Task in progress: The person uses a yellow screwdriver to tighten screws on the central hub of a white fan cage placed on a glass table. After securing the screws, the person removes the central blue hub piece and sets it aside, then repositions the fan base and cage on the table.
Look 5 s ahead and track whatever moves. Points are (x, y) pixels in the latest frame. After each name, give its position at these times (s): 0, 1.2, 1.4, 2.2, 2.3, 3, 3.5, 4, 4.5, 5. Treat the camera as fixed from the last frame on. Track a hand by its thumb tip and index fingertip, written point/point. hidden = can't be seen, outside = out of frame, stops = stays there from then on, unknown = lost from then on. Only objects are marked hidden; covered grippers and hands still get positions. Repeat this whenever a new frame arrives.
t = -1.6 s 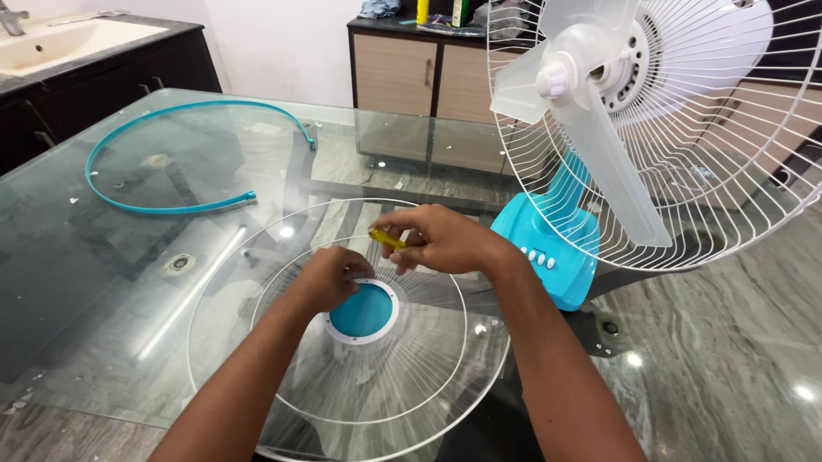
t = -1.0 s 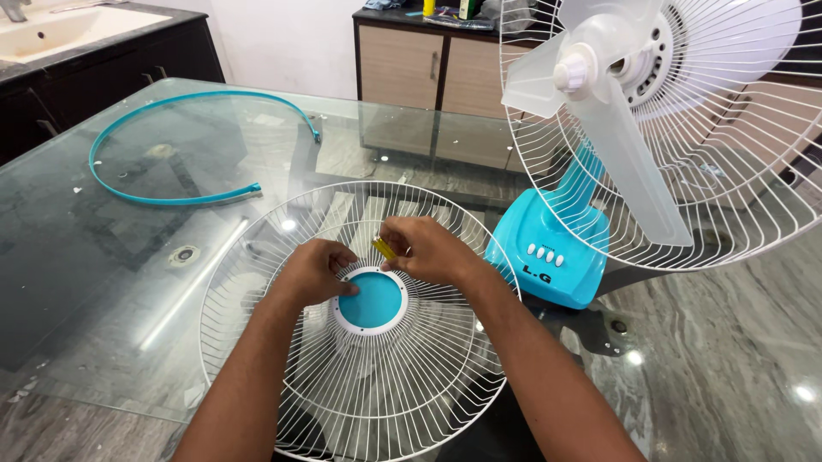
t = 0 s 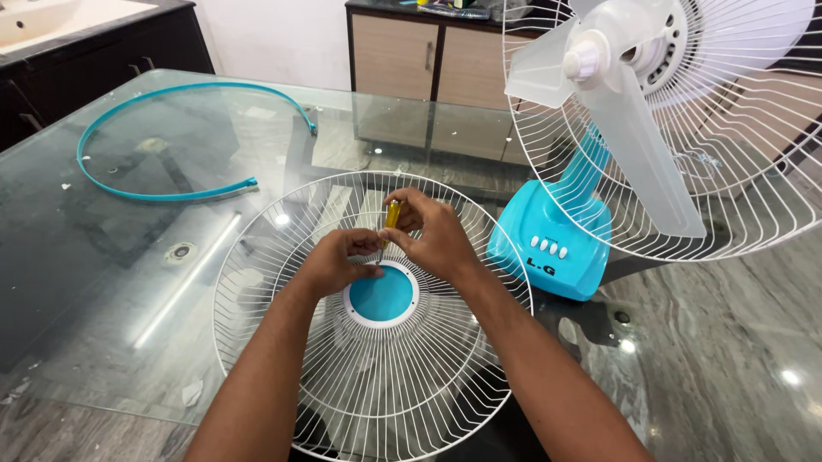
right hand: (381, 234)/(387, 203) (373, 236)/(377, 203) (371, 240)/(370, 203) (379, 229)/(375, 191) (379, 227)/(377, 193) (379, 224)/(377, 205) (382, 224)/(375, 205) (375, 227)/(373, 206) (384, 219)/(375, 203) (381, 221)/(374, 199)

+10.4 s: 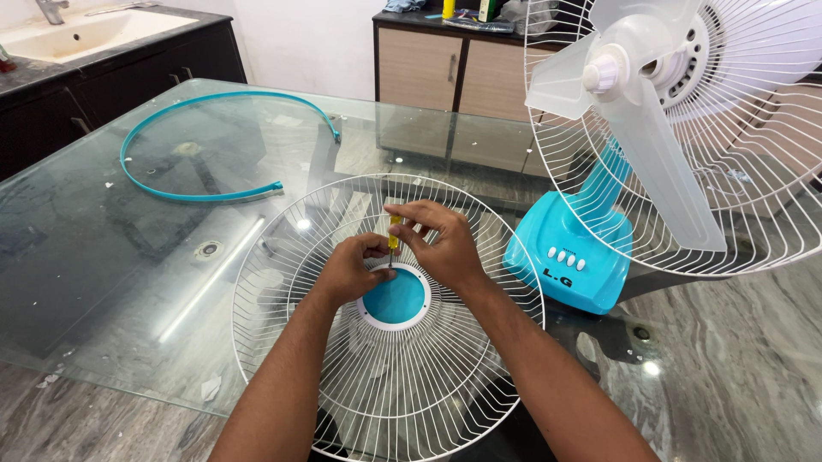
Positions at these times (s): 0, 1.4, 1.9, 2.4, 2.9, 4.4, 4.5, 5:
left hand: (396, 278)/(392, 249) (389, 261)/(395, 250) (390, 263)/(394, 253) (387, 264)/(393, 254) (387, 264)/(392, 260) stops

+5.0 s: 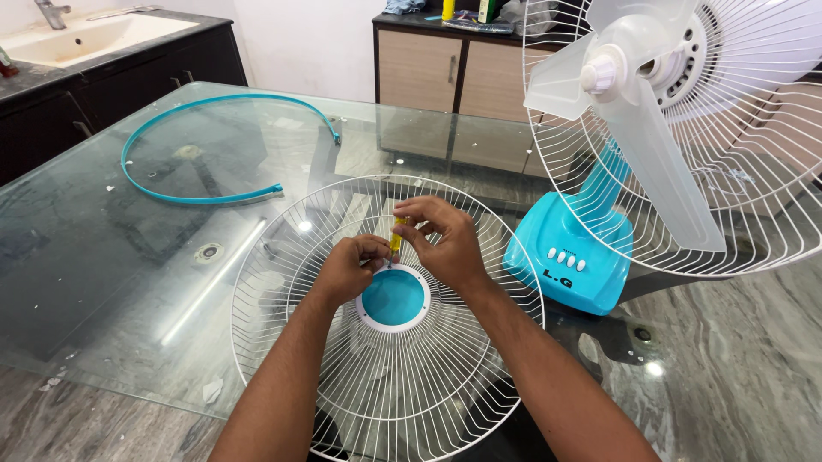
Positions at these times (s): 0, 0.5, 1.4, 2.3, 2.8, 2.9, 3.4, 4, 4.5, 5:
right hand: (394, 230)/(394, 213) (392, 235)/(389, 215) (393, 234)/(393, 214) (393, 232)/(387, 216) (396, 231)/(391, 214) (398, 229)/(391, 211) (394, 233)/(388, 219) (409, 218)/(408, 212) stops

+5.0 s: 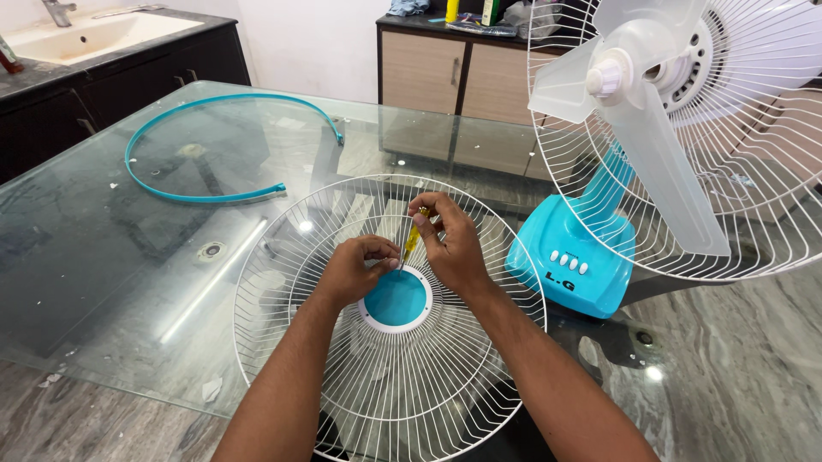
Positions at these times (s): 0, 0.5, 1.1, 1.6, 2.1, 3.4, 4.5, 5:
yellow screwdriver: (414, 236) (413, 234) (415, 230) (413, 275) (410, 288) (417, 299) (418, 301) (439, 215)
small metal screw: (397, 264) (397, 266) (396, 263) (392, 252) hidden (674, 376) hidden hidden
left hand: (396, 264)/(398, 260) (398, 273)/(396, 262) (397, 269)/(392, 266) (391, 257)/(391, 256) (433, 239)/(430, 237) (656, 372)/(668, 371) (660, 366)/(669, 348) (406, 359)/(398, 326)
right hand: (413, 216)/(412, 210) (415, 215)/(412, 209) (416, 212)/(423, 182) (399, 251)/(398, 246) (408, 264)/(403, 253) (406, 275)/(404, 268) (401, 261)/(400, 255) (420, 212)/(432, 198)

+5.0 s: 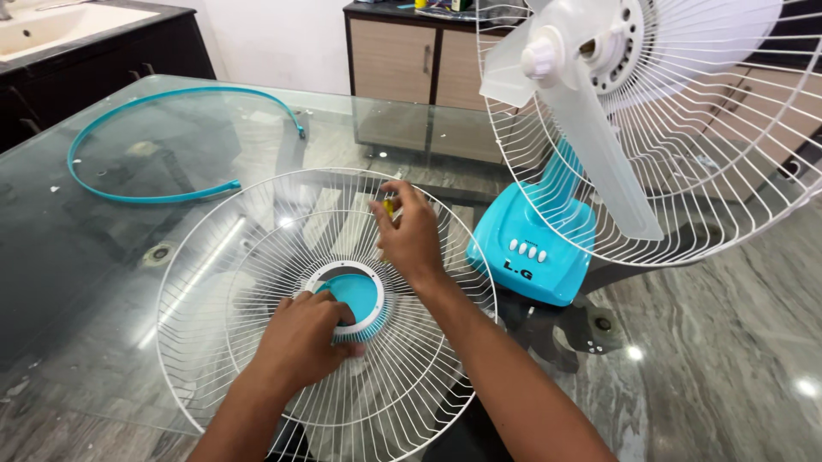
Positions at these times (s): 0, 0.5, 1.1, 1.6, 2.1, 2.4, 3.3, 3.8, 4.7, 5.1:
yellow screwdriver: (389, 207) (452, 207) (484, 220) (430, 250) (416, 232) (377, 262) (443, 222) (368, 222) (325, 245) (255, 331)
white wire front fan cage: (330, 311) (341, 313) (288, 273) (129, 187) (98, 254) (134, 305) (261, 293) (285, 289) (277, 293) (288, 284)
round blue hub cap: (349, 298) (349, 298) (349, 298) (349, 298) (349, 298) (349, 298) (393, 228) (321, 240) (276, 251) (295, 240)
left hand: (360, 353)/(352, 320) (359, 358)/(348, 328) (299, 318)/(299, 302) (198, 186)/(227, 204) (109, 224)/(133, 223) (98, 269)/(117, 273) (238, 267)/(256, 267) (262, 271)/(275, 267) (227, 280)/(262, 262) (245, 277)/(267, 266)
right hand: (369, 204)/(382, 189) (437, 164)/(413, 165) (480, 183)/(462, 188) (423, 217)/(393, 209) (396, 218)/(389, 211) (353, 270)/(369, 267) (423, 215)/(431, 206) (337, 238)/(346, 215) (303, 266)/(297, 252) (253, 427)/(235, 356)

